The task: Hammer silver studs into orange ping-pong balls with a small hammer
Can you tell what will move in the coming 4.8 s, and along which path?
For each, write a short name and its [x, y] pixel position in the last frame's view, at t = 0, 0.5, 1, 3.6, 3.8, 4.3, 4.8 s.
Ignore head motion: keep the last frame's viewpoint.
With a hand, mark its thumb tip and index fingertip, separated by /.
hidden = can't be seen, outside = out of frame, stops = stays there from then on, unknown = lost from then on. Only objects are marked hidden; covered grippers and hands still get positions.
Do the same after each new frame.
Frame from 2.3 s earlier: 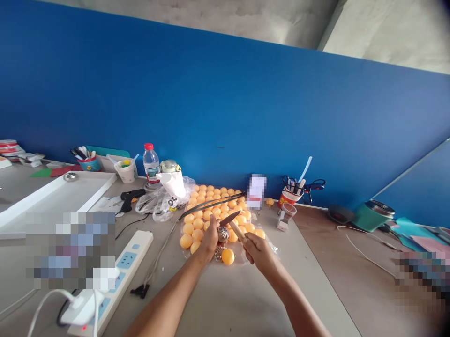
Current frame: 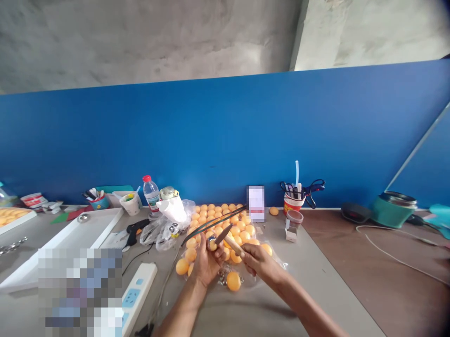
small hammer with wooden handle: [243, 256] [255, 257] [269, 269] [300, 278] stops
plain orange ping-pong ball: [182, 267] [182, 267] [182, 267] hidden [228, 242] [230, 237] [230, 237]
left hand: [206, 232]/[215, 242] [210, 231]/[216, 237] [215, 234]/[222, 238] [222, 240]/[219, 237] [219, 239]/[215, 238] [220, 239]/[216, 235] [225, 241]/[222, 236]
right hand: [238, 254]/[246, 263] [243, 250]/[251, 259] [252, 249]/[249, 249] [185, 234]/[184, 232] [212, 221]/[210, 219] [244, 271]/[236, 261] [244, 267]/[235, 256]

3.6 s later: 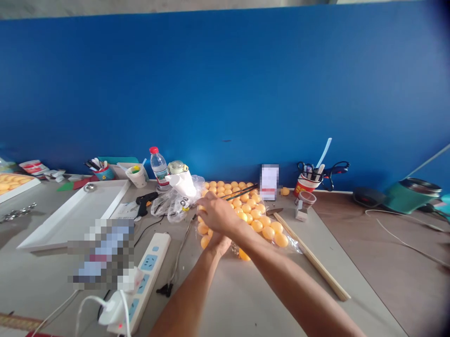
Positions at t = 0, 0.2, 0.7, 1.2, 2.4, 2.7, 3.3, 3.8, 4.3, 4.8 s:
orange ping-pong ball with silver studs: hidden [224, 217] [225, 216] [230, 217] [235, 215] [241, 216] [243, 223] [247, 222] [251, 225] [256, 231]
left hand: [236, 216]/[232, 213] [235, 215]/[228, 214] [235, 215]/[230, 211] [240, 217]/[235, 212] [238, 217]/[235, 206] [243, 219]/[241, 208] [242, 220]/[245, 217] [244, 226]/[245, 214] [251, 233]/[252, 219] [248, 238]/[259, 224]
right hand: [199, 209]/[197, 206] [226, 198]/[222, 195] [255, 244]/[248, 235] [255, 241]/[247, 230] [273, 234]/[266, 223] [266, 236]/[259, 224] [257, 242]/[248, 227] [258, 240]/[248, 223] [260, 238]/[252, 223] [255, 238]/[255, 224]

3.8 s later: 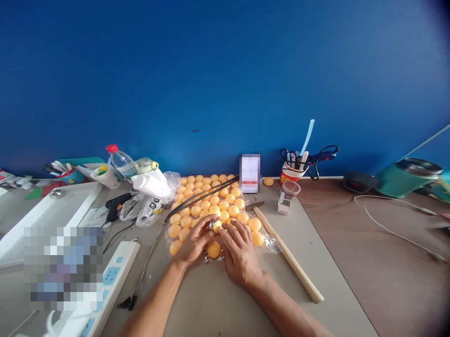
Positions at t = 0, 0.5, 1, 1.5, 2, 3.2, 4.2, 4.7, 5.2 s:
orange ping-pong ball with silver studs: [217, 227] [221, 230] [226, 237] [226, 238] [226, 239] [224, 238] [221, 234] [225, 237] [224, 238]
left hand: [213, 231]/[216, 217] [222, 238]/[223, 222] [218, 244]/[228, 230] [224, 240]/[228, 227] [228, 245]/[229, 228] [227, 244]/[224, 231] [223, 240]/[217, 225] [218, 241]/[225, 228] [218, 243]/[226, 228]
right hand: [228, 246]/[216, 229] [229, 243]/[220, 229] [224, 244]/[224, 229] [227, 244]/[227, 231] [228, 245]/[225, 229] [225, 248]/[226, 227] [235, 246]/[226, 231] stops

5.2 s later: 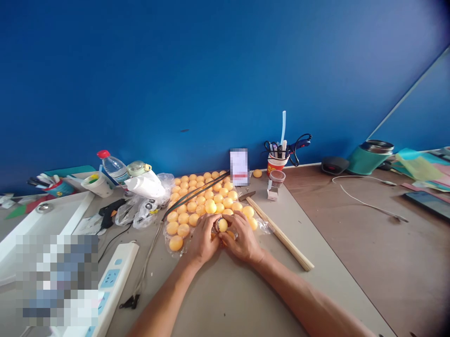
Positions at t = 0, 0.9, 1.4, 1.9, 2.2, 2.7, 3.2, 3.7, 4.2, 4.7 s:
small hammer with wooden handle: [278, 232] [278, 232] [278, 232] [278, 232] [278, 232] [278, 232] [278, 232] [274, 226] [269, 225] [268, 217]
orange ping-pong ball with silver studs: [221, 226] [204, 219] [207, 222] stops
left hand: [216, 232]/[221, 216] [210, 220]/[206, 208] [213, 223]/[208, 212] stops
right hand: [222, 233]/[220, 219] [223, 245]/[223, 237] [230, 231]/[222, 224] [229, 227]/[221, 222] [225, 235]/[218, 233] [222, 235]/[221, 241] [223, 232]/[219, 234] [260, 209]/[255, 203] [261, 213]/[257, 210] [263, 207]/[258, 206]

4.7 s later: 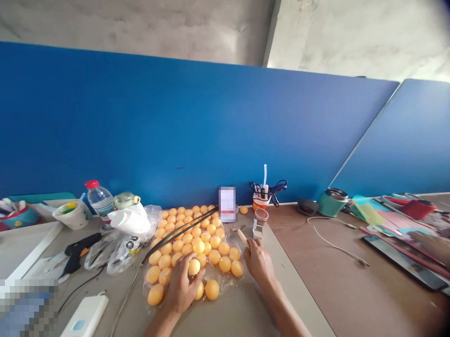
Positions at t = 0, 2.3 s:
small hammer with wooden handle: [255, 259] [225, 279]
orange ping-pong ball with silver studs: [193, 267] [182, 256]
left hand: [199, 267]/[195, 254] [181, 249]/[182, 244]
right hand: [250, 249]/[246, 246] [214, 275]/[209, 268]

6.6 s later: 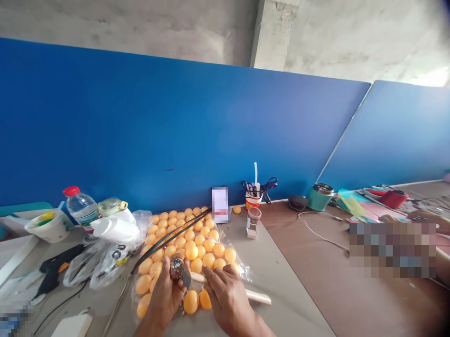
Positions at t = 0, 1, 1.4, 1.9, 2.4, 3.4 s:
orange ping-pong ball with silver studs: [176, 269] [179, 260] [181, 262] [183, 262] [184, 264] [182, 260]
left hand: [174, 255]/[180, 254] [177, 255]/[182, 246] [178, 256]/[184, 253] [182, 260]/[183, 245] [182, 260]/[182, 244] [180, 259]/[179, 240]

